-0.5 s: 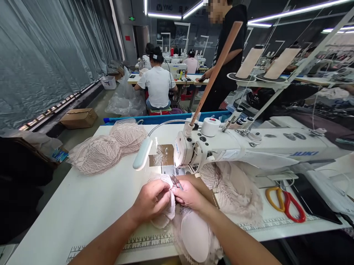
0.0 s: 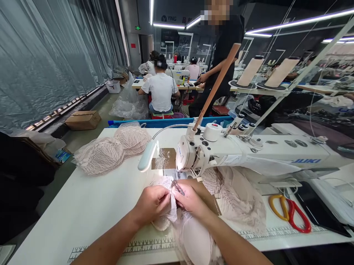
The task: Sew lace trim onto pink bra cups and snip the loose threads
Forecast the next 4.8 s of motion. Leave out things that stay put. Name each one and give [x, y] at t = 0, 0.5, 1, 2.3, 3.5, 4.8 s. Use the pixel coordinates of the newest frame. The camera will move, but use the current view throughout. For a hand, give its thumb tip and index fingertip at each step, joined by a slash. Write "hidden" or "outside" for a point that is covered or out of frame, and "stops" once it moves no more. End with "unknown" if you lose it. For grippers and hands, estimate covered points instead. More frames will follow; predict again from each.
small black thread snips: [178, 188] [176, 187] [210, 212] [159, 180] [256, 226] [158, 227]
joined pair of pink lace bra cups: [181, 221] [181, 224] [184, 223] [116, 146] [113, 148] [113, 148]
pink bra cup with lace: hidden hidden hidden hidden [240, 207] [143, 211]
left hand: [167, 194]/[162, 205] [164, 193]/[163, 198] [159, 197]/[165, 181] [110, 162]/[106, 146] [252, 194]/[240, 189] [152, 248]/[152, 231]
right hand: [171, 190]/[178, 197] [175, 186]/[180, 195] [204, 218]/[203, 211] [162, 181]/[156, 183] [254, 224]/[245, 219] [159, 230]/[153, 221]

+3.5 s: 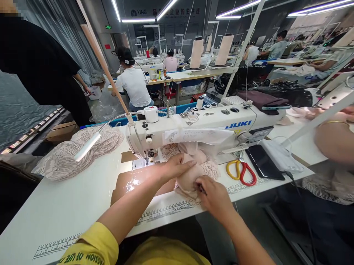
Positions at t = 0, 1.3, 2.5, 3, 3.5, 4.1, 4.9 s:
small black thread snips: [201, 188] [115, 204] [181, 181] stops
pink bra cup with lace: [191, 177] [96, 198] [111, 189] [134, 200] [137, 206] [141, 214] [133, 226]
pink bra cup with lace: hidden hidden [71, 216] [103, 212] [74, 204] stops
left hand: [197, 163]/[194, 162] [97, 224]/[106, 212] [108, 200]/[112, 198] [90, 219]/[93, 202] [107, 236]/[109, 207] [106, 230]/[112, 234] [124, 208]/[120, 227]
right hand: [202, 188]/[195, 185] [109, 209]/[111, 204] [130, 207]/[135, 192] [142, 197]/[143, 193] unknown

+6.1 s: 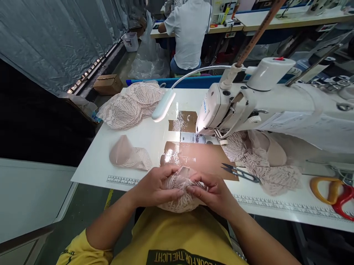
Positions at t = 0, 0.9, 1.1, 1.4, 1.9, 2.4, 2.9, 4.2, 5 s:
pink bra cup with lace: [180, 190] [191, 192] [192, 194] [211, 195] [202, 193] [177, 141] [187, 148] [183, 136] [149, 157]
left hand: [180, 193]/[184, 172] [186, 180]/[186, 187] [189, 182]/[186, 190] [179, 183]/[186, 172] [201, 183]/[194, 184] [179, 141]/[176, 148] [199, 154]/[195, 158] [191, 144]/[195, 136] [107, 148]/[107, 151]
right hand: [188, 187]/[188, 189] [193, 179]/[191, 176] [192, 180]/[194, 186] [200, 179]/[203, 185] [200, 177]/[203, 183] [214, 156]/[210, 158] [203, 155]/[196, 155] [205, 151]/[196, 144] [200, 151]/[196, 145]

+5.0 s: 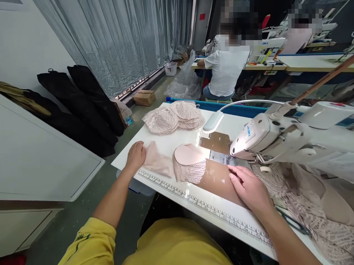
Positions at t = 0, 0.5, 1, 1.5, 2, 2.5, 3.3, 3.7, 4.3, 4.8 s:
pink bra cup with lace: [190, 162] [190, 162] [165, 154] stops
pink bra cup with lace: [156, 159] [201, 186] [209, 192] [217, 197] [213, 218] [214, 208] [220, 210] [229, 207] [205, 156] [210, 161]
left hand: [146, 146]/[145, 148] [194, 180]/[191, 184] [179, 169]/[179, 159] [189, 183]/[194, 183] [204, 212]/[210, 187] [208, 212]/[207, 179] [224, 194]/[221, 197] [232, 190]/[223, 195] [213, 155]/[211, 160] [235, 176]/[229, 181]
right hand: [233, 174]/[227, 167] [205, 193]/[198, 172] unknown

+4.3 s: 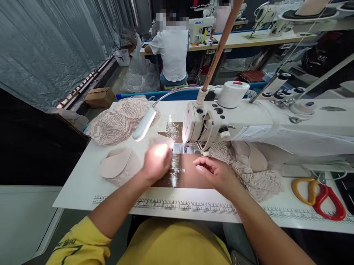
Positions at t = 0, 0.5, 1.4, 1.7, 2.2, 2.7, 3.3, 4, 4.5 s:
pink bra cup with lace: [160, 156] [168, 157] [168, 150] [169, 149] [171, 161] [177, 181] [172, 170] [166, 166] [167, 164]
left hand: [167, 152]/[166, 157] [188, 166]/[186, 172] [184, 155]/[188, 154] [181, 152]/[184, 150] [170, 166]/[179, 169] [186, 168]/[190, 165] [177, 161]/[186, 154] [181, 164]/[185, 157] [181, 170]/[181, 165]
right hand: [198, 165]/[194, 165] [195, 167]/[186, 165] [197, 164]/[184, 155] [198, 165]/[185, 156] [195, 163]/[184, 160] [195, 163]/[186, 157] [193, 161]/[185, 157] [190, 161]/[185, 159] [196, 163]/[186, 158]

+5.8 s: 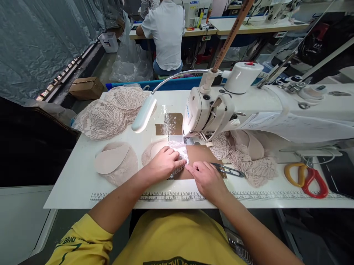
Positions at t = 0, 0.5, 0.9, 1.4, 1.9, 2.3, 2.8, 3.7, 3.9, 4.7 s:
pink bra cup with lace: [165, 156] [164, 156] [165, 157] [165, 154] [164, 142] [163, 138] [162, 137] [171, 162] [170, 162] [170, 157]
left hand: [178, 164]/[185, 162] [180, 164]/[186, 161] [177, 161]/[186, 155] [175, 158]/[185, 152] [178, 149]/[184, 142] [176, 148]/[185, 145] [176, 145]/[184, 140] [181, 153]/[185, 147] stops
right hand: [197, 172]/[186, 166] [200, 168]/[188, 162] [200, 169]/[188, 164] [198, 166]/[189, 165] [194, 155]/[186, 153] [195, 153]/[185, 147] stops

